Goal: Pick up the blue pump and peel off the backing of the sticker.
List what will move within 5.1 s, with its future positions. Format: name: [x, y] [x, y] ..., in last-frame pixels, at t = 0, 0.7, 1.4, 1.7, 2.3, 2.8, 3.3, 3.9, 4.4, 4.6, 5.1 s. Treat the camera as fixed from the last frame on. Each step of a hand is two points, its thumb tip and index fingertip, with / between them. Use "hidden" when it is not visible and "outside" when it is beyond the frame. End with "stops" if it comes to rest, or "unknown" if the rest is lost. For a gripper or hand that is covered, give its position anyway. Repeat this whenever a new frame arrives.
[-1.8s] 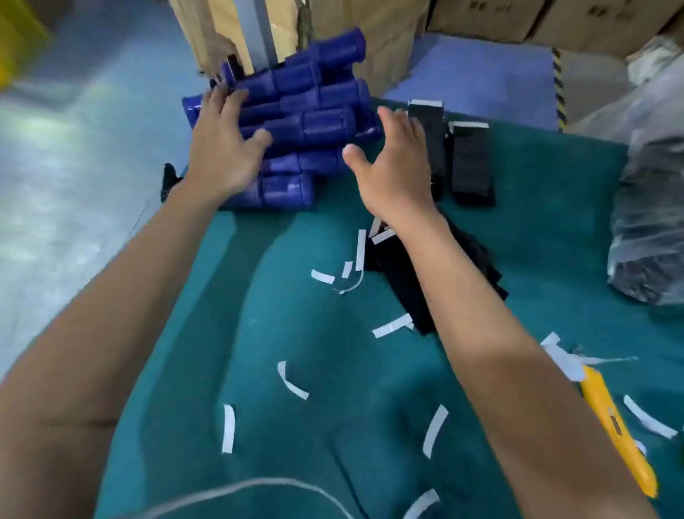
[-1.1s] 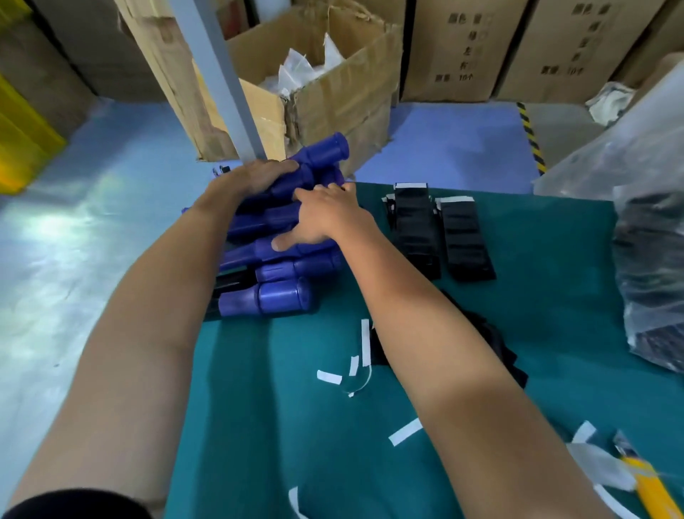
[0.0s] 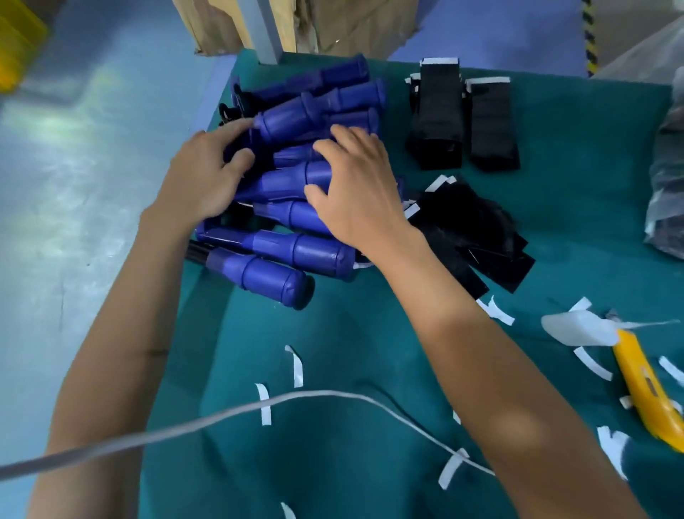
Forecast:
blue pump with black handle: [244, 271] [239, 270] [341, 340] [405, 360] [414, 345] [411, 334] [407, 349] [408, 337] [417, 348] stops
black sticker with white backing strip: [454, 262] [454, 262] [454, 262] [454, 262] [454, 262] [454, 262] [444, 257] [550, 337] [475, 439] [476, 436] [477, 459]
blue pump with blue handle: [267, 126] [254, 137] hidden hidden hidden hidden hidden hidden hidden hidden hidden
left hand: [245, 154]/[249, 120] [239, 317]/[265, 266] [371, 367]/[398, 317] [445, 378]/[450, 347] [427, 354]/[415, 322] [441, 355]/[433, 311] [440, 366]/[432, 328] [435, 353]/[431, 315] [447, 378]/[455, 341] [444, 370]/[448, 357] [464, 397]/[461, 387]
right hand: [312, 185]/[322, 146] [447, 331]/[439, 291] [380, 496]/[369, 480] [473, 391]/[487, 346] [487, 364]/[501, 328] [493, 367]/[519, 322] [417, 264]/[446, 235] [550, 336]/[562, 321] [480, 419]/[464, 404] [486, 398]/[480, 397] [477, 407]/[478, 413]

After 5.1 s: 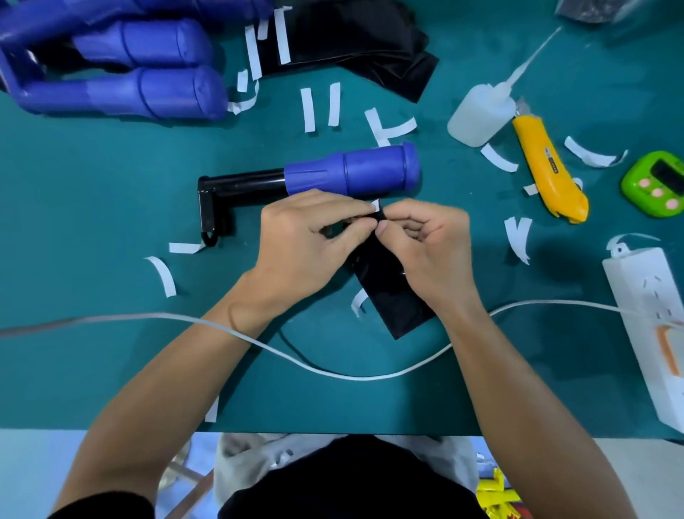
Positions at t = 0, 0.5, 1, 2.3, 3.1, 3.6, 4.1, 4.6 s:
left hand: [364, 214]/[360, 205] [364, 215]/[361, 211] [354, 219]/[358, 222] [364, 204]/[365, 213] [363, 217]/[372, 217] [367, 210]/[370, 218] [362, 220]/[369, 218] [363, 220]/[364, 217]

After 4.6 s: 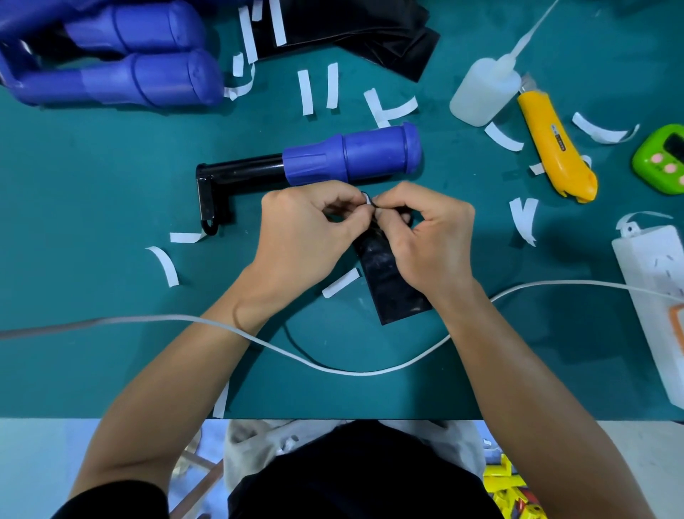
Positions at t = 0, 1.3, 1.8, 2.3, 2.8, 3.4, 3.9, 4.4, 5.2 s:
black sticker with white backing strip: [388, 264] [383, 266] [382, 266] [383, 264] [385, 255] [393, 236] [385, 246] [385, 248] [387, 253]
left hand: [365, 204]/[365, 201] [365, 201]/[371, 202] [360, 202]/[365, 200] [355, 199]/[365, 201] [355, 187]/[351, 161] [356, 198]/[358, 195] [361, 204]/[363, 193] [360, 208]/[365, 197] [346, 212]/[362, 205]
right hand: [384, 207]/[376, 214] [382, 210]/[375, 212] [381, 211]/[374, 215] [379, 208]/[377, 207] [379, 206]/[382, 197] [411, 173]/[409, 185] [377, 198]/[375, 199] [379, 202]/[370, 199] [373, 201]/[366, 207]

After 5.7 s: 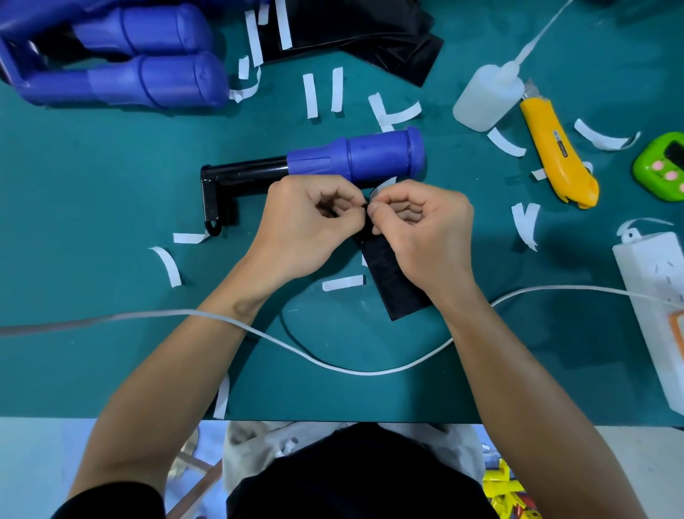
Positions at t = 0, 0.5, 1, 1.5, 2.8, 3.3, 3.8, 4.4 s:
black sticker with white backing strip: [391, 257] [396, 258] [395, 258] [395, 252] [369, 261] stops
left hand: [357, 212]/[367, 211] [357, 211]/[366, 212] [350, 208]/[367, 200] [349, 205]/[364, 197] [363, 180]/[363, 190] [354, 188]/[353, 198] [350, 195]/[354, 197] [350, 203]/[357, 204]
right hand: [377, 204]/[374, 209] [376, 209]/[375, 212] [378, 205]/[372, 205] [394, 190]/[396, 182] [375, 207]/[372, 206] [372, 211]/[364, 213] [371, 210]/[365, 210] [372, 208]/[368, 208]

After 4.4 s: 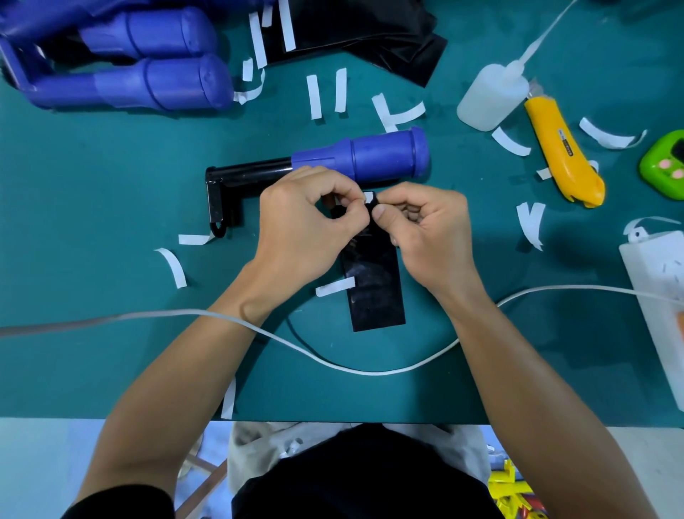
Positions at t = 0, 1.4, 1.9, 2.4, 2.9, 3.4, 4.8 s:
black sticker with white backing strip: [373, 264] [367, 262] stops
left hand: [354, 204]/[361, 204] [364, 200]/[375, 193] [365, 197]/[373, 187] [356, 200]/[371, 187] [356, 204]/[370, 190] [356, 205]/[368, 189] [365, 201]/[373, 193]
right hand: [376, 208]/[372, 209] [380, 214]/[370, 211] [381, 211]/[370, 207] [381, 211]/[370, 202] [379, 209]/[369, 195] [377, 206]/[371, 196] [385, 208]/[374, 208]

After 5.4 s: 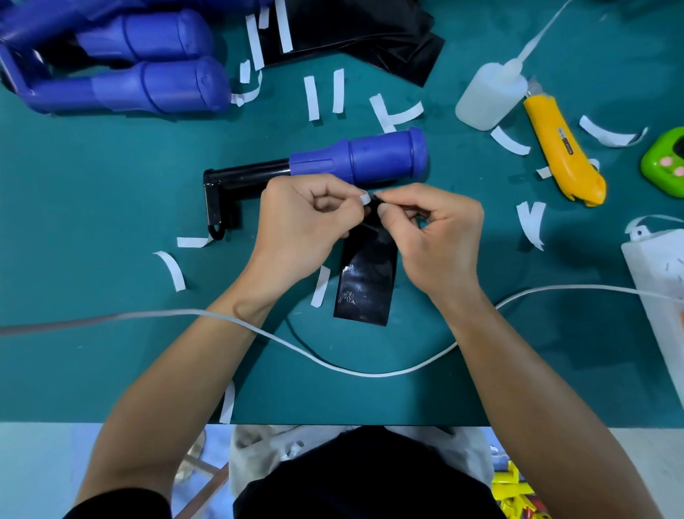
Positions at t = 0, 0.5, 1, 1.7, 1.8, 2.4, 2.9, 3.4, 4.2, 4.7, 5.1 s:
black sticker with white backing strip: [367, 262] [370, 257] [375, 259] [384, 260] [384, 259] [391, 265] [390, 266] [389, 266] [388, 264] [389, 265] [394, 266]
left hand: [360, 197]/[371, 193] [355, 196]/[363, 186] [366, 201]/[365, 196] [366, 217]/[361, 206] [364, 217]/[361, 204] [363, 225]/[362, 221] [359, 222]/[361, 218] [361, 226]/[362, 220] [359, 226]/[360, 221] [362, 226]/[363, 221] [364, 228]/[363, 221]
right hand: [385, 206]/[375, 195] [384, 200]/[381, 192] [382, 200]/[378, 202] [378, 208]/[374, 204] [378, 210]/[373, 201] [370, 215]/[367, 210] [367, 218]/[366, 209] [371, 219]/[366, 214] [369, 220]/[364, 210] [372, 220]/[367, 216] [378, 221]/[374, 219]

